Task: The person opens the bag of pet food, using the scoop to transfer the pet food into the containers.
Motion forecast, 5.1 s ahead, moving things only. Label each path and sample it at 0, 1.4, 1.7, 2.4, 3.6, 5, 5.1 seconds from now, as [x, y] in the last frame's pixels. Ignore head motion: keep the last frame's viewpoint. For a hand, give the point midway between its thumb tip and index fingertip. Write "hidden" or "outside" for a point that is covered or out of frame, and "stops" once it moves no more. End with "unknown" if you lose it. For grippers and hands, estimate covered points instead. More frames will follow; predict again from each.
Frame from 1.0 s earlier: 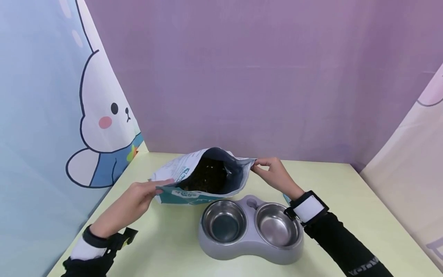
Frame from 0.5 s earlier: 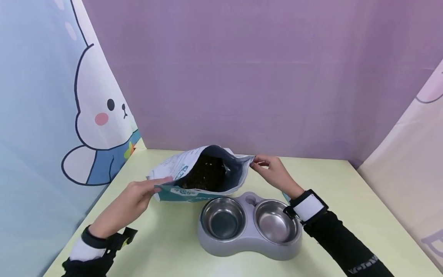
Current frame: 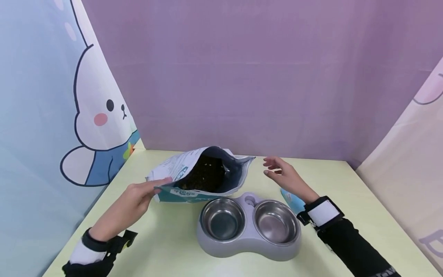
blue plastic scoop: [296, 203] [296, 203] [296, 203] [296, 203] [310, 210] [323, 188] [324, 186]
right hand: [263, 166] [304, 193] [309, 202] [319, 221] [321, 226] [340, 200] [339, 200]

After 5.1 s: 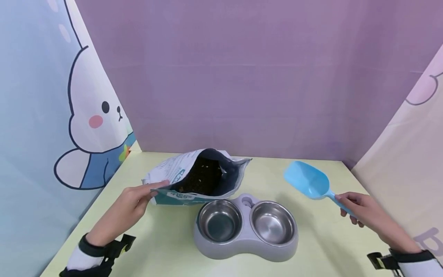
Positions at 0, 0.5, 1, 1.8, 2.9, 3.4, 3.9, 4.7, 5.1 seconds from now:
blue plastic scoop: [318, 188] [314, 183] [299, 184] [275, 183] [245, 175] [221, 175] [211, 177] stops
right hand: [334, 200] [338, 196] [325, 195] [302, 190] [267, 180] [241, 174] [226, 175] [218, 183] [218, 182]

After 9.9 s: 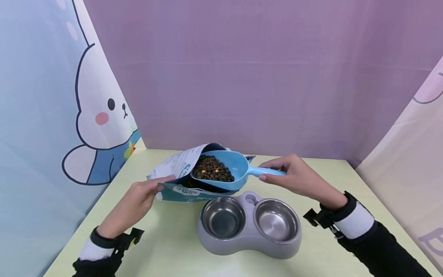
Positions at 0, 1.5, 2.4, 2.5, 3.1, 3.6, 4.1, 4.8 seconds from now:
blue plastic scoop: [233, 171] [291, 190] [309, 210] [310, 212] [311, 216] [314, 217] stops
right hand: [258, 176] [322, 196] unknown

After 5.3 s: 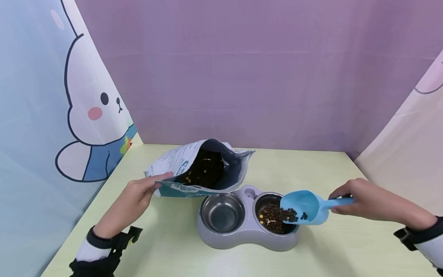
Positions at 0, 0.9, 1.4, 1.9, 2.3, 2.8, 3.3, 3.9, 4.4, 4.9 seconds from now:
blue plastic scoop: [312, 207] [312, 193] [306, 177] [293, 168] [272, 167] [256, 164] [246, 164] [230, 165] [220, 168] [217, 172]
right hand: [329, 211] [329, 198] [330, 183] [325, 172] [301, 170] [278, 169] [265, 172] [253, 171] [236, 168] [226, 163]

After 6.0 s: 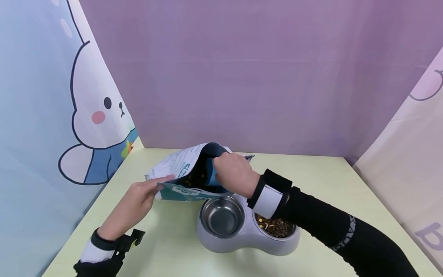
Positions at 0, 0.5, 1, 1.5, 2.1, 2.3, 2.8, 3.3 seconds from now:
blue plastic scoop: [212, 172] [205, 176] [200, 177] [201, 178] [198, 179] stops
right hand: [219, 175] [213, 178] [209, 180] [208, 183] [203, 181] [202, 180] [204, 179] [206, 178]

